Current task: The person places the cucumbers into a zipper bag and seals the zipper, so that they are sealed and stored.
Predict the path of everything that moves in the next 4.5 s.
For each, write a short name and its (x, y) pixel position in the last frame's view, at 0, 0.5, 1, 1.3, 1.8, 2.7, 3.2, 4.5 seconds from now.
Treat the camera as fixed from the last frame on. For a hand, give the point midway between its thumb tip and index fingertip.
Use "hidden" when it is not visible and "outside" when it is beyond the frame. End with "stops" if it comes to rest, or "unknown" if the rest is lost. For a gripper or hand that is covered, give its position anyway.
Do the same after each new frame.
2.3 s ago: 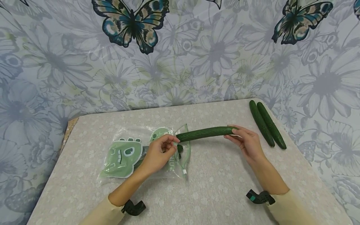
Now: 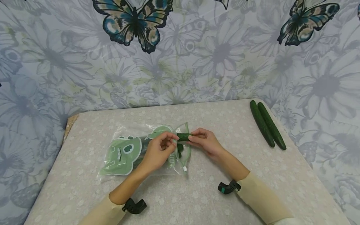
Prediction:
green cucumber: (163, 138) (161, 140) (157, 141) (155, 142) stops
right hand: (185, 137) (184, 137) (178, 137) (175, 137) (182, 140) (239, 140) (262, 136) (267, 142)

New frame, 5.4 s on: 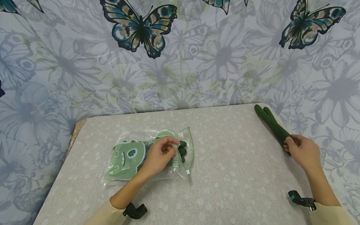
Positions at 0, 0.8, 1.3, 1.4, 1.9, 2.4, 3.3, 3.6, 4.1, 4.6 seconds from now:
green cucumber: (273, 126) (281, 122) (280, 121) (279, 121) (270, 119) (262, 120) (245, 127) (238, 128) (229, 132) (219, 135)
right hand: (282, 137) (296, 133) (300, 131) (299, 131) (293, 129) (284, 129) (269, 131) (263, 132) (255, 132) (244, 133)

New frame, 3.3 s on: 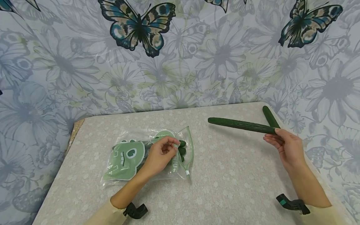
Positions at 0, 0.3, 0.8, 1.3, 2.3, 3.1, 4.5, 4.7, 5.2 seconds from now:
green cucumber: (244, 126) (238, 128) (228, 131) (218, 134) (200, 133) (181, 134) (160, 136) (158, 135) (157, 136)
right hand: (268, 130) (263, 131) (254, 131) (243, 132) (222, 132) (202, 131) (182, 133) (180, 132) (182, 136)

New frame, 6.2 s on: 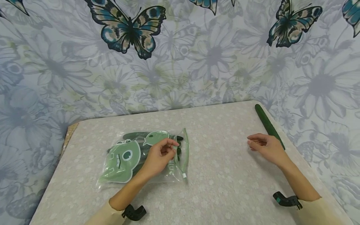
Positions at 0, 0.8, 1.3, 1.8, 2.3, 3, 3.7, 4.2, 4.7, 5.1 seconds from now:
green cucumber: (270, 128) (270, 128) (269, 128) (275, 122) (275, 118) (261, 118) (242, 124) (229, 131) (218, 139) (207, 145)
right hand: (243, 140) (273, 140) (275, 145) (282, 134) (290, 125) (282, 127) (268, 128) (257, 132) (245, 136) (233, 139)

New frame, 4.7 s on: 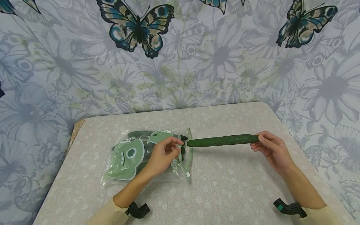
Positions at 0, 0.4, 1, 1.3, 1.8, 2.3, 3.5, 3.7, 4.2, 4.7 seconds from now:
green cucumber: (224, 141) (213, 146) (195, 157) (186, 160) (172, 163) (159, 165) hidden hidden hidden hidden
left hand: (176, 146) (176, 147) (176, 146) (176, 147) (176, 147) (176, 147) (179, 150) (182, 150) (191, 161) (178, 183)
right hand: (252, 138) (239, 140) (219, 147) (208, 149) (195, 153) (182, 157) (188, 159) (194, 163) (199, 166) (192, 180)

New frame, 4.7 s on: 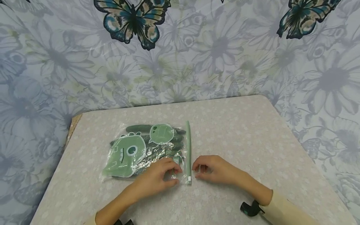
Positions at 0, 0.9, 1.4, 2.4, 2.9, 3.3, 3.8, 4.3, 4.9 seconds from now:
left hand: (176, 177) (170, 180) (174, 171) (173, 167) stops
right hand: (190, 174) (183, 175) (180, 169) (185, 162) (186, 157) (186, 150) (185, 143) (184, 138) (185, 131)

